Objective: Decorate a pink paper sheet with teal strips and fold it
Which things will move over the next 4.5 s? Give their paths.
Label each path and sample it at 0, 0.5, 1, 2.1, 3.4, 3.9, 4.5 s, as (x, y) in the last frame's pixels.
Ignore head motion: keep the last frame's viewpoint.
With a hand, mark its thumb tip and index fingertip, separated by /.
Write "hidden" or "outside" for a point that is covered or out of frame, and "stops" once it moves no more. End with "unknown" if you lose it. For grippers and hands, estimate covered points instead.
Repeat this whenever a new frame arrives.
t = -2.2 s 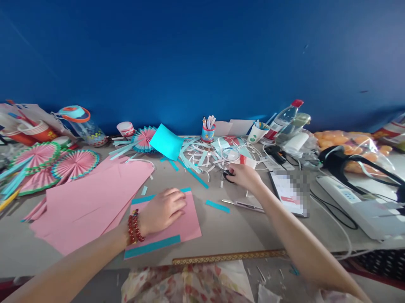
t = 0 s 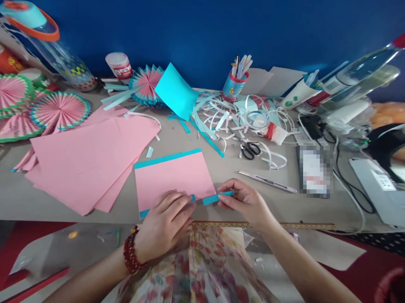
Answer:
short teal strip: (217, 198) (210, 194) stops
left hand: (188, 217)/(197, 206) (188, 212)/(196, 203) (189, 211)/(196, 201) (188, 210)/(197, 196) (188, 210)/(198, 200) stops
right hand: (219, 196)/(220, 192) (214, 192)/(213, 194) (214, 191)/(212, 194) (215, 191)/(212, 194) (215, 191)/(212, 194) (215, 188)/(212, 190) (217, 188)/(215, 188)

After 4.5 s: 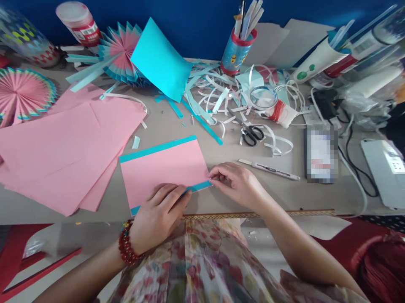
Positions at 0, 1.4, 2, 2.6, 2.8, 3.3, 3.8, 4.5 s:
short teal strip: (203, 185) (204, 185) (203, 185) (203, 185) (203, 185) (204, 186) (209, 190) (217, 194)
left hand: (181, 205)/(192, 193) (181, 205)/(191, 193) (181, 205)/(192, 193) (181, 205)/(191, 193) (181, 205)/(192, 193) (182, 207)/(193, 194) (192, 207)/(198, 190) (208, 210)/(219, 185)
right hand: (213, 180)/(211, 181) (213, 179)/(212, 180) (213, 180)/(212, 180) (213, 179)/(212, 180) (213, 179)/(212, 180) (214, 180)/(214, 178) (219, 177)/(213, 181) (254, 158)/(249, 157)

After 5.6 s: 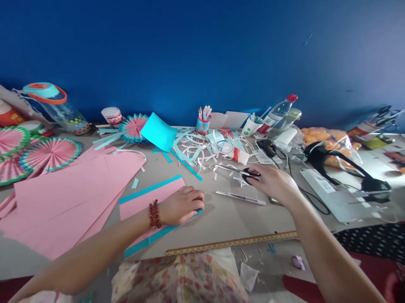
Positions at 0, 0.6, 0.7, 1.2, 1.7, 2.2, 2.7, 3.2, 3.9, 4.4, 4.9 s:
black-handled scissors: (243, 173) (233, 205) (230, 205) (224, 182) stops
white craft knife: (242, 198) (242, 198) (242, 198) (237, 197) (233, 196) (217, 203) (214, 204) (207, 197) stops
left hand: (197, 212)/(201, 210) (200, 214)/(197, 216) (197, 216)/(194, 218) (184, 224)/(193, 218) (180, 227)/(195, 218) (178, 229)/(194, 218) (177, 228)/(193, 218) (179, 225)/(193, 216) (178, 227)/(192, 217) stops
right hand: (250, 177)/(251, 174) (241, 210)/(242, 207) (236, 210)/(236, 207) (231, 185)/(231, 182) (238, 197)/(231, 191) (221, 201)/(210, 201) (215, 202)/(205, 202) (210, 194)/(201, 198) (206, 194)/(199, 200) stops

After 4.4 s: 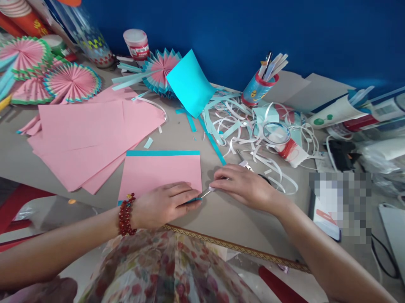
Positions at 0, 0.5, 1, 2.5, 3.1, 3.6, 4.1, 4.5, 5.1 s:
white craft knife: (220, 183) (221, 182) (221, 182) (256, 177) stops
left hand: (181, 207)/(200, 203) (181, 207)/(199, 202) (180, 206)/(199, 203) (186, 213)/(188, 215) (189, 122)/(193, 126) (232, 157)/(232, 157) (253, 166)/(243, 165) (248, 164)/(242, 162) (246, 163)/(247, 158)
right hand: (223, 184)/(213, 187) (224, 184)/(212, 187) (225, 184)/(214, 188) (204, 214)/(197, 201) (211, 198)/(205, 198) (105, 182)/(120, 163) (70, 178)/(108, 155) (70, 189)/(95, 156) (58, 211)/(76, 156)

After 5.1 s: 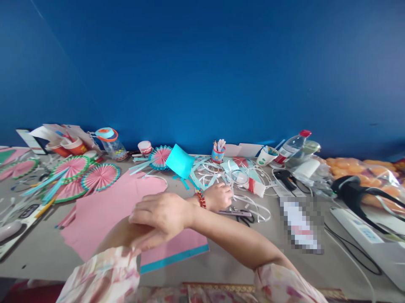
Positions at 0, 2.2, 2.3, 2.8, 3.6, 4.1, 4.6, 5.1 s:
pink sheet with teal borders: (173, 242) (173, 242) (173, 242) (176, 237) (198, 217) (284, 198) (240, 210) (204, 224)
right hand: (136, 256)/(136, 225) (195, 181)/(186, 180) (201, 193)/(195, 195) (212, 220)/(208, 213) (214, 225)/(208, 225) (303, 225)/(306, 225) (264, 227)/(261, 224) (227, 229)/(229, 221)

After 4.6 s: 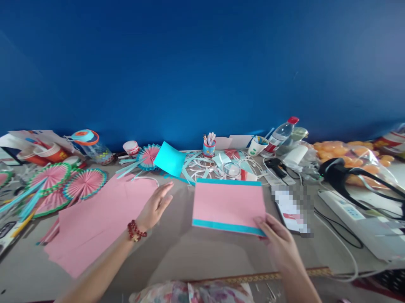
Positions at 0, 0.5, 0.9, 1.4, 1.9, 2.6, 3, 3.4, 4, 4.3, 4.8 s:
pink sheet with teal borders: (229, 207) (193, 225) (192, 231) stops
pale blue paper strip: hidden hidden hidden hidden (192, 156) (185, 178) (188, 204) (185, 203) (181, 203) stops
thin tape roll: (232, 170) (232, 170) (232, 170) (232, 170) (232, 170) (232, 170) (232, 170) (232, 170) (232, 170) (232, 168) (248, 157)
left hand: (170, 196)/(174, 185) (163, 208)/(165, 198) (183, 175)/(185, 173) (189, 161)/(191, 159) (193, 156)/(192, 153) (173, 184)/(171, 188) (177, 207)/(176, 209) (173, 204)/(174, 206) (176, 231)/(185, 221) (174, 228)/(183, 222) (175, 217)/(182, 213)
right hand: (255, 219)/(253, 215) (220, 224)/(222, 216) (214, 217)/(212, 212) (213, 221)/(208, 219) (214, 223)/(208, 220) (216, 224)/(210, 220) (217, 230)/(210, 222) (216, 233)/(209, 225) (239, 178)/(234, 177) (233, 171)/(231, 174) (252, 158)/(252, 161)

